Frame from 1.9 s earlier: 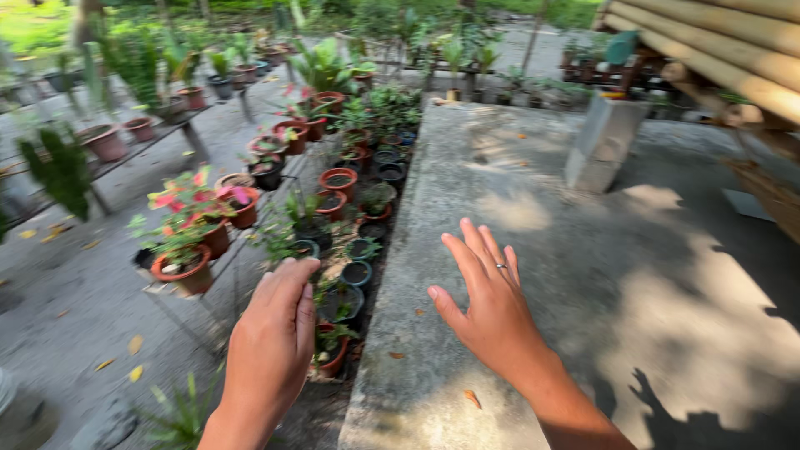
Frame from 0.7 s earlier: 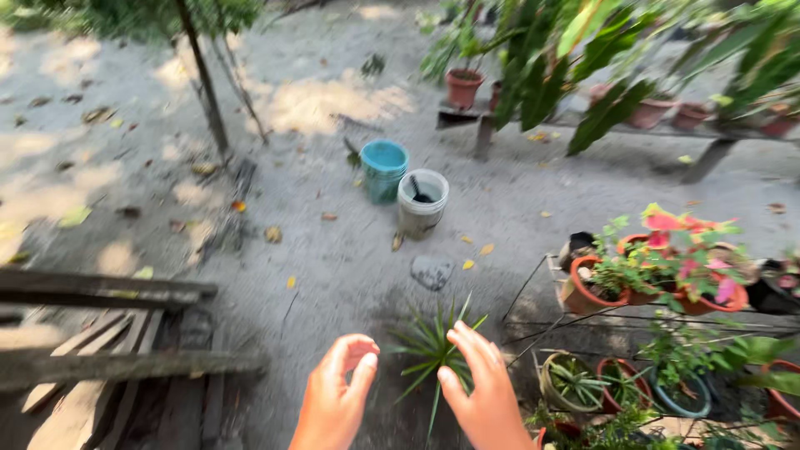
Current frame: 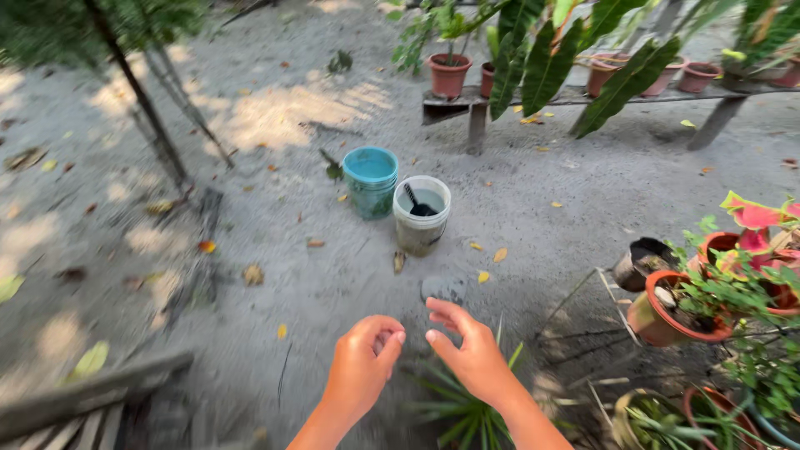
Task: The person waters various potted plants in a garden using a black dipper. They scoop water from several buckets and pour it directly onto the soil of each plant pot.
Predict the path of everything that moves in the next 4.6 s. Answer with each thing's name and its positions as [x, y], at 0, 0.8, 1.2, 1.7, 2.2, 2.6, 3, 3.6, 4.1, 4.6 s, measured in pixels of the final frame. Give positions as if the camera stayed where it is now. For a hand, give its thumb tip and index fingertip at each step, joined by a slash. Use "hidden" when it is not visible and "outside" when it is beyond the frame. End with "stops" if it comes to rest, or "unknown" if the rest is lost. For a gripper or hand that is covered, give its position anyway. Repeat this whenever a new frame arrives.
black plastic dipper: [421, 207] [421, 207] [421, 207] [421, 207] [424, 219] [428, 183] [447, 150] [548, 74] outside outside
left hand: [398, 339]/[398, 338] [393, 177]/[391, 176] [408, 199]/[411, 193] [406, 219]/[405, 221] [414, 221]/[413, 223] [415, 211]/[410, 207] [439, 168]/[435, 168] [524, 109]/[519, 111] outside outside
right hand: [433, 338]/[433, 305] [399, 185]/[399, 183] [414, 200]/[416, 201] [415, 230]/[410, 233] [410, 256]/[408, 255] [420, 229]/[422, 233] [446, 214]/[446, 214] [555, 132]/[554, 136] outside/[630, 2] outside

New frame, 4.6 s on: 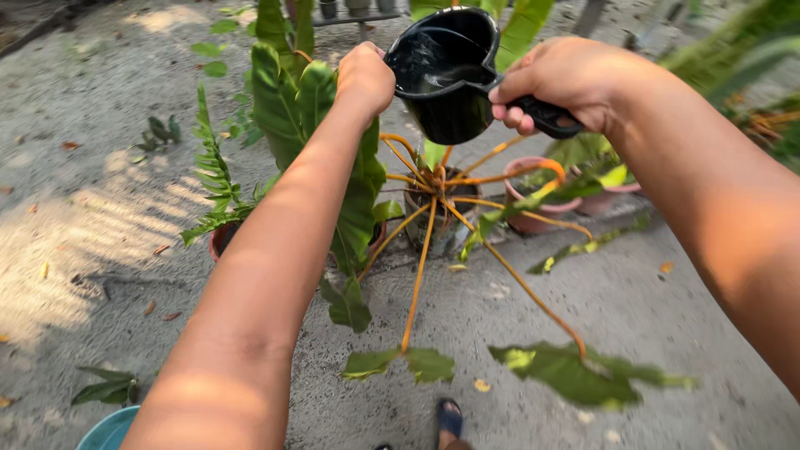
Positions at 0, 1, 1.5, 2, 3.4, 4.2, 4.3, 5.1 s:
black plastic dipper: [450, 75] [396, 40] [410, 32] [368, 28] [222, 53] [215, 48] [218, 47] [490, 24]
left hand: [374, 67]/[380, 59] [324, 105]/[317, 96] [342, 94]/[333, 90] [288, 79]/[274, 66] [215, 113]/[204, 104] [213, 102]/[201, 100] [212, 99]/[203, 95] [421, 58]/[405, 57]
right hand: [494, 94]/[498, 105] [437, 37]/[438, 45] [449, 29]/[450, 39] [414, 10]/[418, 17] [263, 53]/[269, 62] [256, 50]/[262, 59] [262, 45]/[266, 55] [540, 25]/[543, 34]

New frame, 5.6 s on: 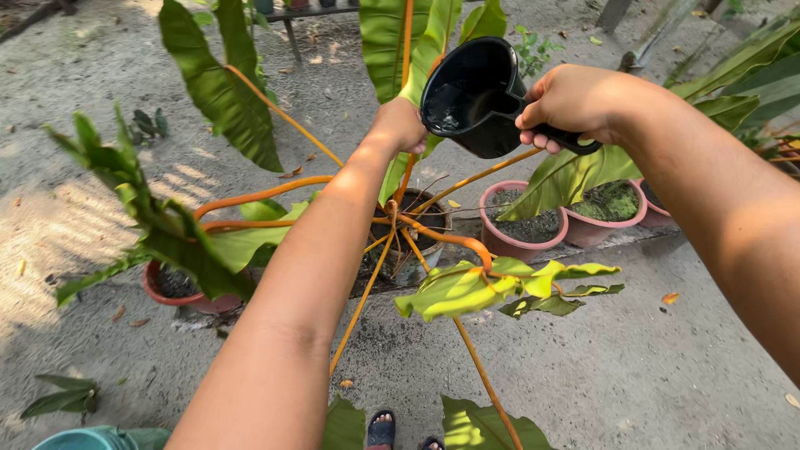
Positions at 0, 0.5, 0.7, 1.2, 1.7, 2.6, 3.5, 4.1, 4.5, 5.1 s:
black plastic dipper: [476, 98] [488, 92] [489, 89] [473, 83] [471, 72] [497, 85] outside [755, 142] [676, 107] [652, 84]
left hand: [424, 138]/[418, 141] [440, 133]/[435, 133] [438, 138]/[432, 140] [423, 134]/[417, 132] [430, 118]/[421, 122] [449, 114]/[449, 114] [735, 196]/[716, 198] [619, 173]/[621, 174] [568, 151]/[570, 151] [531, 146]/[532, 151]
right hand: [522, 120]/[522, 131] [524, 115]/[526, 122] [524, 112]/[525, 119] [504, 104]/[507, 112] [501, 96]/[505, 105] [535, 104]/[537, 111] outside [799, 181]/[780, 182] [718, 138]/[703, 139] [686, 107]/[677, 112]

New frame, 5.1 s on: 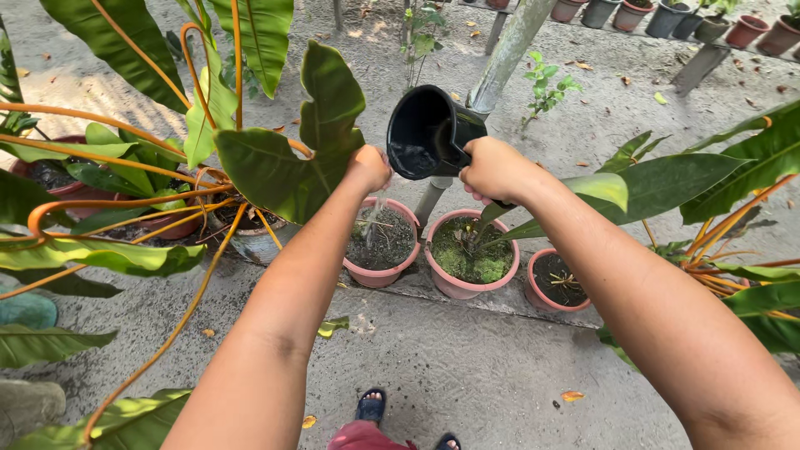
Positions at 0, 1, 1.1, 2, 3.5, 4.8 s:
black plastic dipper: [432, 134] [444, 112] [443, 110] [435, 88] [669, 96] [631, 101]
left hand: [389, 170]/[386, 175] [395, 152]/[387, 155] [393, 152]/[386, 157] [393, 148]/[384, 153] [569, 137]/[569, 142] [559, 120]/[541, 125]
right hand: [465, 174]/[463, 177] [481, 147]/[479, 152] [478, 145]/[478, 150] [469, 133]/[472, 122] [704, 165]/[708, 132] [669, 173]/[682, 148]

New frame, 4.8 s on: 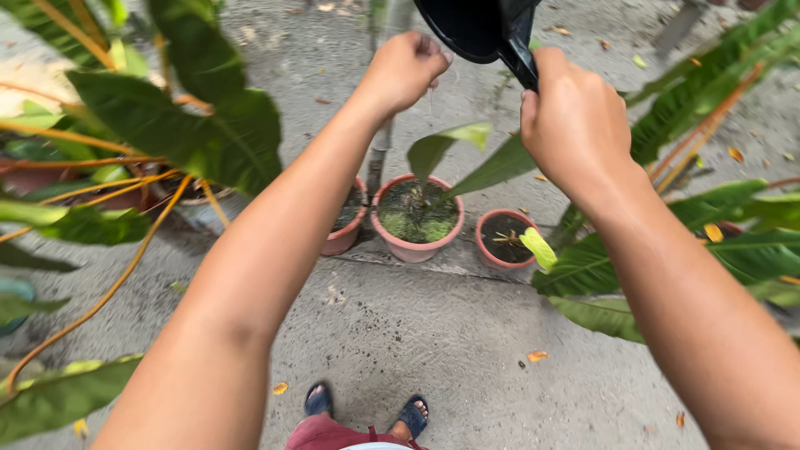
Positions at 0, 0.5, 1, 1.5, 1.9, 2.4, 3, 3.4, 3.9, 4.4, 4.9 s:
black plastic dipper: [481, 25] outside outside outside outside outside outside outside outside outside [330, 391]
left hand: [446, 59]/[433, 66] outside outside outside outside outside outside outside outside [90, 449]/[119, 430] [358, 309]/[359, 319]
right hand: [526, 98]/[537, 71] [114, 330]/[112, 309] outside outside outside outside outside outside outside outside outside

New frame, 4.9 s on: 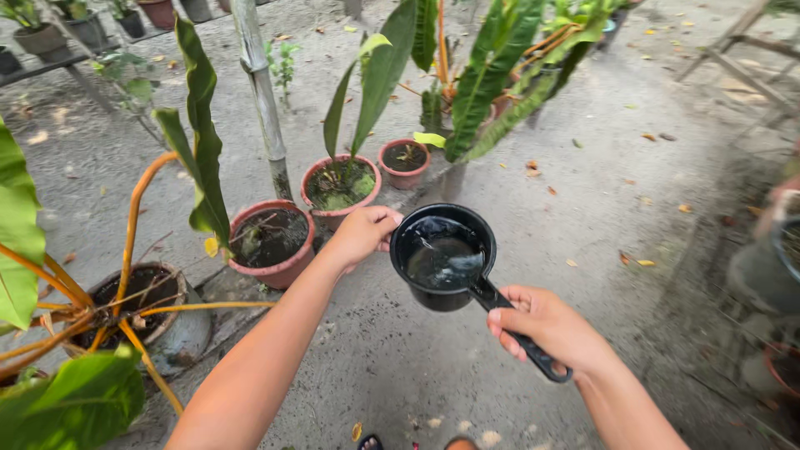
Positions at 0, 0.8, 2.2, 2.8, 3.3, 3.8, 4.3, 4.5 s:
black plastic dipper: [444, 256] [391, 138] [454, 72] [448, 70] [452, 69] stops
left hand: [400, 221]/[405, 228] [347, 156]/[350, 155] [412, 109]/[412, 108] [417, 104]/[414, 101] [419, 102]/[417, 99] [428, 100]/[425, 96] [423, 99]/[421, 96] [422, 83]/[416, 82]
right hand: [492, 316]/[497, 322] [423, 142]/[426, 146] [478, 85]/[480, 91] [478, 72]/[482, 77] [480, 68]/[484, 73] [485, 65]/[489, 70] [480, 64]/[483, 70] [481, 61]/[483, 67]

